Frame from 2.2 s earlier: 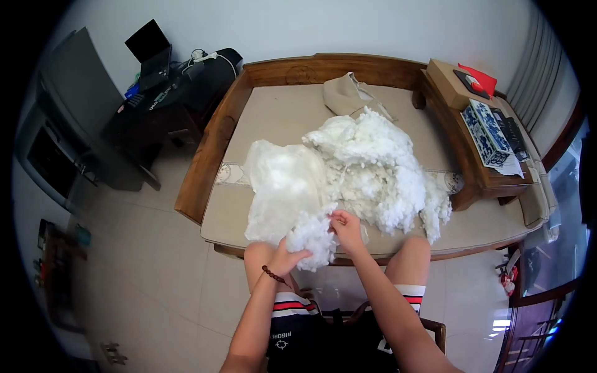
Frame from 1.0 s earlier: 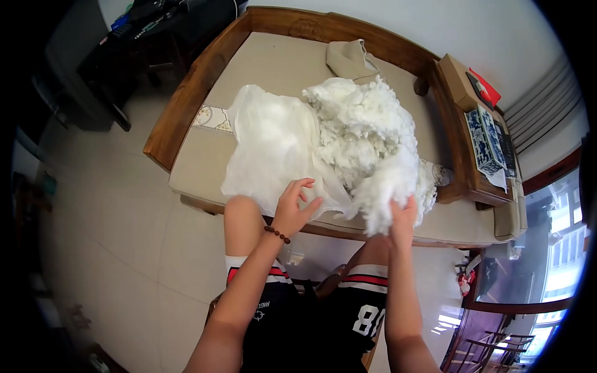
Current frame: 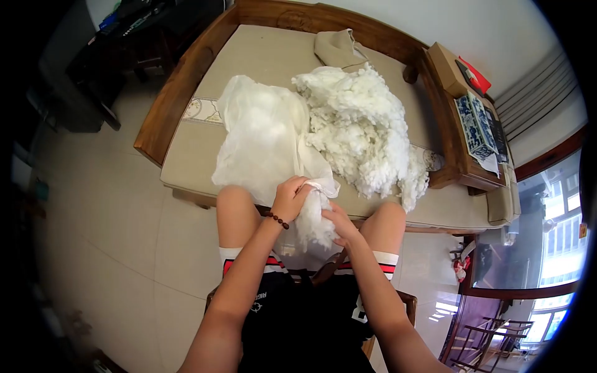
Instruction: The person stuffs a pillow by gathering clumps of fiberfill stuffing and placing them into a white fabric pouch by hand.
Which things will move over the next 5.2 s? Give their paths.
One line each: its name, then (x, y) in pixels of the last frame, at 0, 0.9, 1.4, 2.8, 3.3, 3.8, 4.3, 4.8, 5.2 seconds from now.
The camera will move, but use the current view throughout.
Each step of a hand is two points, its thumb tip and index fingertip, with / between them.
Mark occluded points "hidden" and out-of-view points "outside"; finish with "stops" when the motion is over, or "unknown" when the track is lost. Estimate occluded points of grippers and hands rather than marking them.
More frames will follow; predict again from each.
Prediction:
white fabric pouch: (266, 140) (263, 139) (263, 137) (269, 134) (265, 132) stops
clump of white fiberfill: (312, 222) (291, 181) hidden hidden hidden hidden hidden hidden hidden
left hand: (310, 186)/(311, 184) (278, 170)/(281, 165) (278, 161)/(278, 157) (283, 184)/(281, 148) (299, 183)/(294, 145) (289, 170)/(291, 139) (291, 168)/(286, 136) (284, 165)/(287, 136) (292, 164)/(292, 140)
right hand: (316, 214)/(310, 205) (297, 185)/(304, 164) (295, 183)/(294, 170) (350, 158)/(353, 141) (366, 134)/(368, 129) (313, 174)/(313, 167) (312, 173)/(315, 159) (292, 180)/(294, 160) (344, 150)/(347, 140)

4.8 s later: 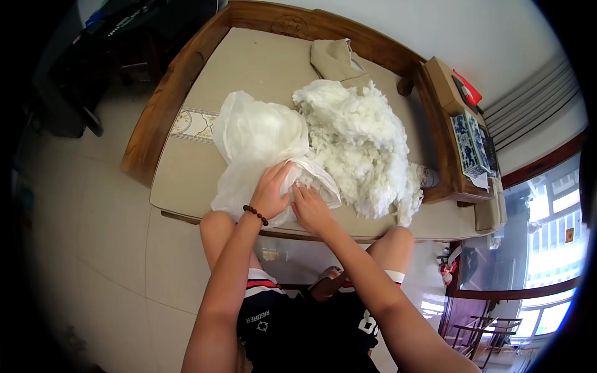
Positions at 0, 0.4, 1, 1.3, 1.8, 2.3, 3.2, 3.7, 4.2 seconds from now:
white fabric pouch: (261, 151) (264, 152) (263, 152) (262, 152) (262, 153) (263, 153) (269, 162) stops
large pile of white fiberfill: (359, 145) (359, 145) (357, 142) (358, 144) (368, 138) (368, 143) (374, 147) (371, 155) (368, 158)
big clump of white fiberfill: hidden hidden hidden hidden hidden hidden (371, 192) (356, 223) (358, 230)
right hand: (293, 205)/(295, 184) (350, 178)/(353, 167) (373, 164)/(376, 156) (386, 160)/(388, 154) (433, 142)/(435, 139) (434, 167)/(435, 165) (372, 221)/(381, 208) (381, 215)/(370, 205) (374, 228)/(376, 210)

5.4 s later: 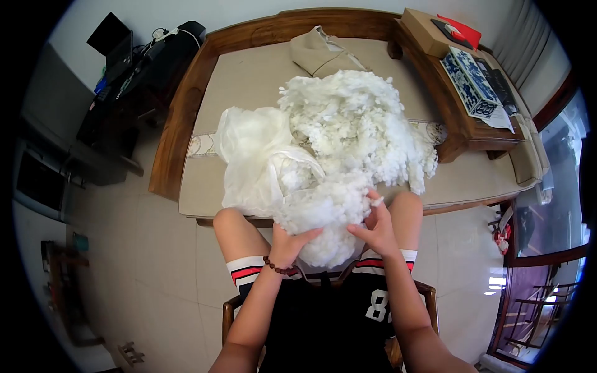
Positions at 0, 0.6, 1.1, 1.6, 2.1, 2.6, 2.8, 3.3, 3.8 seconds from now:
white fabric pouch: (258, 159) (258, 159) (258, 159) (253, 152) (254, 156) (257, 160) (256, 161) (268, 169) (262, 166)
big clump of white fiberfill: (326, 214) (316, 218) (318, 201) (294, 176) (295, 184) (292, 179) (287, 186) hidden hidden
left hand: (320, 231)/(309, 204) (315, 223)/(301, 199) (291, 196)/(288, 197) (282, 176)/(279, 175) (277, 194)/(277, 190) (273, 200)/(274, 199) (259, 189)/(262, 189) (307, 228)/(306, 218) (288, 198)/(278, 166)
right hand: (346, 228)/(358, 191) (321, 238)/(316, 217) (319, 202)/(323, 183) (284, 192)/(287, 181) (291, 160)/(285, 157) (285, 184)/(299, 169) (293, 183)/(313, 164) (315, 205)/(309, 193) (289, 195)/(289, 173)

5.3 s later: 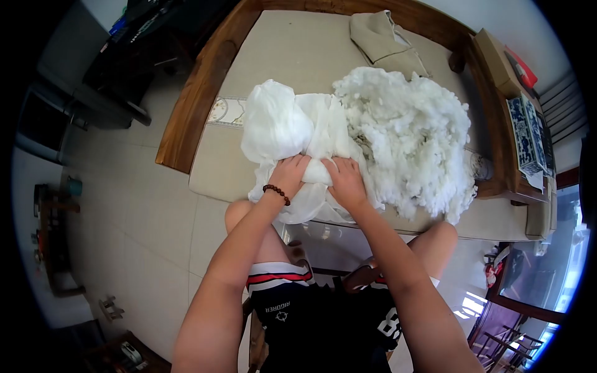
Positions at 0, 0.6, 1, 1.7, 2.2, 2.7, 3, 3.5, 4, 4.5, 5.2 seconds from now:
white fabric pouch: (297, 147) (303, 158) (303, 158) (301, 152) (301, 148) (301, 153) stops
small tuft of white fiberfill: hidden hidden hidden hidden hidden (410, 157) (417, 177) (369, 226) hidden hidden hidden
left hand: (305, 179)/(309, 159) (315, 210)/(313, 161) (323, 199)/(320, 163) unknown
right hand: (326, 184)/(325, 159) (331, 208)/(337, 167) (341, 205)/(341, 177) (390, 171)/(397, 153) (387, 157)/(388, 142) (407, 163)/(411, 147) (413, 182)/(422, 169) (368, 217)/(365, 219) (346, 179)/(343, 169) (349, 217)/(352, 193) (396, 197)/(401, 178)

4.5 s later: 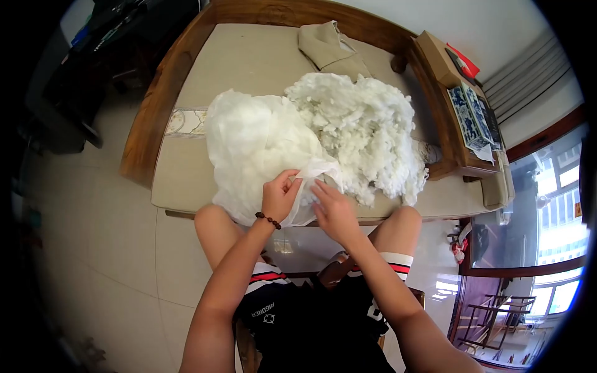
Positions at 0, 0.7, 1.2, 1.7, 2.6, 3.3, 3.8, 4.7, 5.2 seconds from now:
white fabric pouch: (264, 154) (268, 152) (267, 151) (263, 153) (266, 152) (267, 152) (265, 153) (276, 155) (287, 155)
small tuft of white fiberfill: hidden hidden hidden (364, 159) (371, 181) (376, 199) (304, 178) hidden hidden
left hand: (299, 179)/(297, 174) (297, 177)/(303, 165) (291, 182)/(304, 165) (290, 181)/(303, 163) (292, 182)/(302, 161) (291, 182)/(301, 160) (286, 179)/(295, 157) (295, 186)/(298, 164) (298, 189)/(299, 170)
right hand: (316, 207)/(315, 184) (356, 182)/(358, 164) (347, 161)/(350, 147) (364, 166)/(365, 154) (372, 189)/(372, 172) (376, 206)/(374, 189) (303, 189)/(308, 179) (299, 201)/(292, 186) (348, 187)/(344, 171)

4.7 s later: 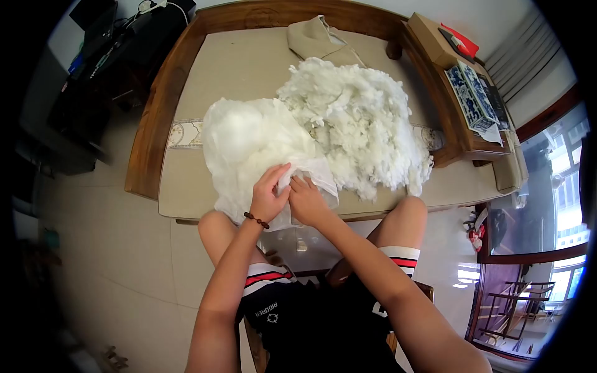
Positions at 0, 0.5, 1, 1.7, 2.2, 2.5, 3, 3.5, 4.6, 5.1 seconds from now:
white fabric pouch: (261, 159) (264, 159) (280, 148) (376, 169) stops
large pile of white fiberfill: (359, 126) (359, 126) (359, 127) (373, 132) (365, 134) (372, 133) (367, 128) (384, 135) (370, 135) (367, 134)
lumpy clump of white fiberfill: hidden hidden hidden hidden hidden hidden hidden (392, 126) (316, 120) (249, 108)
left hand: (288, 186)/(288, 164) (291, 189)/(290, 170) (315, 170)/(310, 148) (364, 158)/(370, 132) (338, 154)/(339, 139) (366, 107)/(366, 99) (376, 171)/(379, 159) (404, 173)/(390, 160) (314, 110)/(303, 85) (246, 92)/(235, 70)
right hand: (297, 201)/(289, 186) (339, 183)/(333, 168) (358, 113)/(360, 89) (397, 171)/(408, 153) (398, 164)/(424, 150) (387, 160)/(405, 145) (408, 145)/(411, 139) (381, 156)/(385, 139) (379, 150)/(383, 131) (379, 152)/(385, 132)

